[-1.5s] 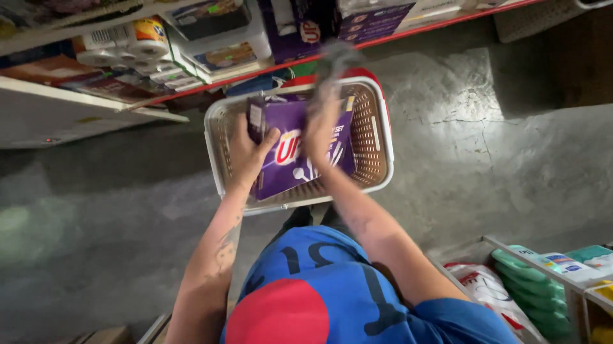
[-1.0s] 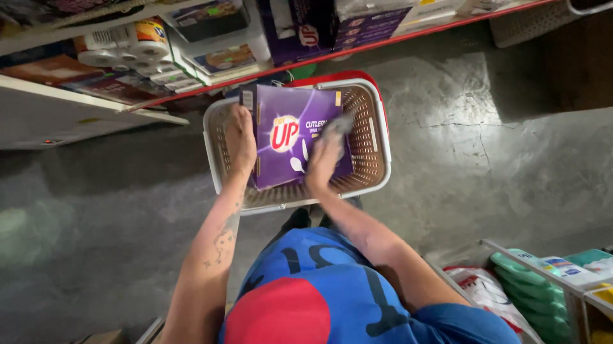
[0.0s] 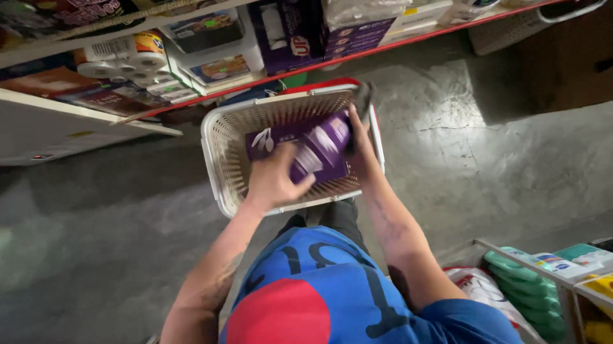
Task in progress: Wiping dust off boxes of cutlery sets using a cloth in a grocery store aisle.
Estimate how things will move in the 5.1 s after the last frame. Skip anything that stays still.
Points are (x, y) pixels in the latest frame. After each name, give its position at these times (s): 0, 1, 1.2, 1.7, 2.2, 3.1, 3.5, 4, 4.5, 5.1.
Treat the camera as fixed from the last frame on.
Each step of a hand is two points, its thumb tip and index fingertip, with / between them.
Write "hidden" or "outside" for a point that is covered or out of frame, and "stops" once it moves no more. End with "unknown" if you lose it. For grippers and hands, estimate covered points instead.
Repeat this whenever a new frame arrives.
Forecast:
gray cleaning cloth: (361, 103) (290, 131) (286, 96) (301, 41) (328, 98) (307, 116) (263, 139) (294, 127) (290, 127) (285, 127)
purple cutlery set box: (318, 148) (312, 113) (318, 138) (302, 144) (313, 134) (283, 120) (258, 174) (265, 165) (289, 135) (292, 129)
left hand: (311, 178)/(297, 151) (282, 155)/(273, 137) (299, 173)/(293, 143) (283, 176)/(279, 140) (300, 148)/(285, 117) (287, 127)/(259, 88) (232, 140)/(202, 160) (276, 181)/(245, 141) (285, 158)/(253, 136) (266, 156)/(261, 143)
right hand: (345, 100)/(352, 106) (298, 171)/(311, 122) (298, 102)/(291, 79) (308, 72)/(310, 40) (330, 138)/(338, 91) (308, 151)/(325, 125) (272, 164)/(260, 148) (285, 100)/(285, 97) (322, 128)/(320, 125) (304, 142)/(302, 128)

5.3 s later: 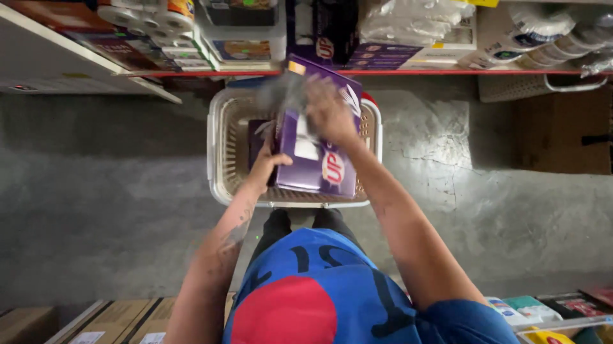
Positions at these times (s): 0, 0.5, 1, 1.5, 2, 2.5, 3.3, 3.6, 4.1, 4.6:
gray cleaning cloth: (283, 93) (315, 39) (324, 85) (352, 113) (368, 147) (366, 113) (351, 83) (340, 80) (328, 69) (327, 72)
purple cutlery set box: (318, 129) (311, 130) (316, 120) (310, 117) (322, 100) (321, 67) (320, 39) (314, 38) (310, 42) (309, 43)
left hand: (293, 161)/(284, 132) (288, 158)/(277, 114) (292, 147)/(281, 123) (290, 131)/(285, 125) (292, 103)/(290, 105) (294, 76)/(286, 84) (295, 65)/(287, 57) (294, 55)/(277, 54) (291, 76)/(292, 52) (287, 80)/(287, 56)
right hand: (306, 106)/(305, 89) (322, 83)/(319, 65) (327, 120)/(327, 106) (363, 131)/(367, 132) (363, 116)/(359, 120) (353, 89)/(355, 92) (350, 61)/(353, 57) (345, 65)/(346, 64) (332, 92)/(327, 60) (335, 87)/(331, 68)

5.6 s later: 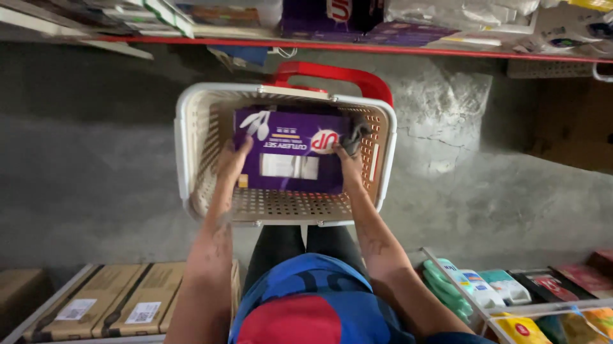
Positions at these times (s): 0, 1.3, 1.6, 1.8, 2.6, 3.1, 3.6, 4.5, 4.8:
gray cleaning cloth: (353, 140) (359, 77) (255, 156) (397, 98) (280, 140) (298, 178) (412, 117) (327, 148) (327, 122)
purple cutlery set box: (291, 151) (313, 192) (335, 170) (327, 192) (346, 209) (330, 171) (326, 194) (336, 186) (296, 171)
left hand: (253, 139)/(240, 143) (275, 217)/(240, 164) (277, 194)/(235, 149) (291, 215)/(242, 163) (288, 219)/(265, 176) (263, 168)/(263, 155) (265, 225)/(247, 167) (310, 149)/(316, 134) (293, 155)/(260, 134)
right hand: (332, 147)/(342, 143) (368, 106)/(372, 81) (286, 201)/(288, 168) (367, 142)/(385, 119) (311, 159)/(301, 129) (318, 208)/(327, 187) (408, 128)/(399, 119) (312, 179)/(325, 138) (321, 141)/(333, 119)

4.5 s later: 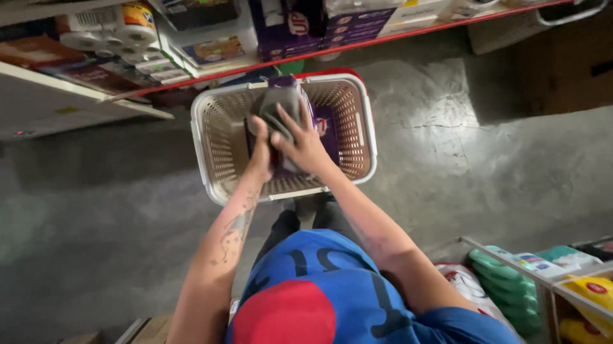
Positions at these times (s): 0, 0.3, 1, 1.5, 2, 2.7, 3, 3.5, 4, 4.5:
gray cleaning cloth: (279, 111) (299, 118) (289, 117) (307, 135) (318, 143) (350, 140) (336, 138) (245, 65) (256, 98) (293, 128)
purple cutlery set box: (285, 129) (262, 138) (276, 139) (279, 137) (285, 137) (300, 118) (290, 88) (304, 124) (273, 113) (257, 126)
left hand: (259, 105)/(278, 113) (259, 127)/(238, 124) (270, 140)/(246, 130) (259, 127)/(250, 127) (283, 141)/(257, 126) (278, 151)/(252, 125) (263, 121)/(239, 111) (276, 146)/(253, 118) (261, 148)/(222, 112) (254, 145)/(219, 136)
right hand: (274, 137)/(276, 104) (299, 135)/(303, 114) (279, 136)/(287, 116) (301, 136)/(309, 121) (316, 137)/(323, 137) (342, 121)/(335, 128) (340, 101)/(345, 98) (266, 114)/(253, 73) (258, 139)/(249, 99) (291, 146)/(291, 121)

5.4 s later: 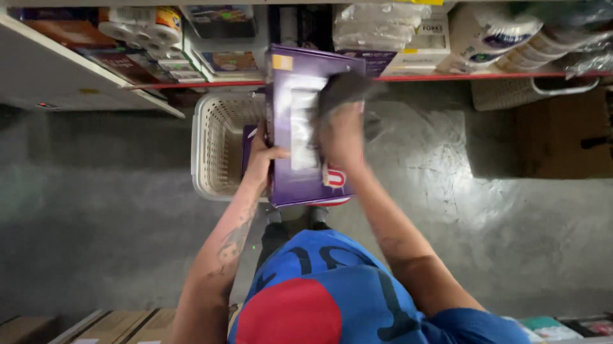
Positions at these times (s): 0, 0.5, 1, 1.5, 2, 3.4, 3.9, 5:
gray cleaning cloth: (340, 96) (308, 47) (305, 38) (309, 48) (323, 59) (296, 131) (338, 157) (339, 105)
purple cutlery set box: (314, 126) (301, 136) (292, 132) (278, 129) (282, 130) (279, 137) (287, 148) (290, 70)
left hand: (291, 154)/(272, 123) (274, 165)/(262, 124) (270, 166)/(258, 124) (267, 162)/(247, 121) (270, 163)/(249, 124) (268, 164)/(249, 134) (263, 163)/(256, 147) (274, 78)/(267, 82)
right hand: (320, 126)/(331, 108) (303, 57)/(305, 48) (305, 74)/(302, 51) (296, 81)/(298, 67) (305, 85)/(312, 62) (278, 158)/(270, 132) (335, 147)/(331, 140) (330, 88)/(329, 92)

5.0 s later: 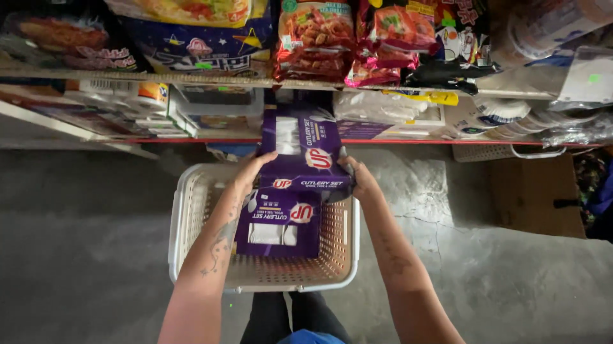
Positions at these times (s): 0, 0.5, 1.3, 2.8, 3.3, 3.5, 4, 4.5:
gray cleaning cloth: (347, 177) (334, 155) (311, 168) (318, 221) (343, 180) (265, 193) (295, 204) (246, 223)
purple cutlery set box: (303, 151) (299, 127) (294, 121) stops
purple cutlery set box: (280, 224) (280, 224) (280, 224) (279, 225) (287, 230) (311, 213) (291, 207) (311, 234)
left hand: (284, 155)/(274, 152) (285, 162)/(269, 132) (274, 148)/(259, 132) (249, 214)/(234, 221) (263, 260)/(239, 225) (281, 250)/(256, 219) (266, 261)/(222, 222) (264, 271)/(243, 224)
right hand: (338, 161)/(336, 162) (334, 136)/(335, 137) (312, 161)/(328, 139) (316, 214)/(330, 214) (336, 193)/(346, 176) (273, 213)/(270, 187) (287, 239)/(293, 207) (241, 225)/(243, 193)

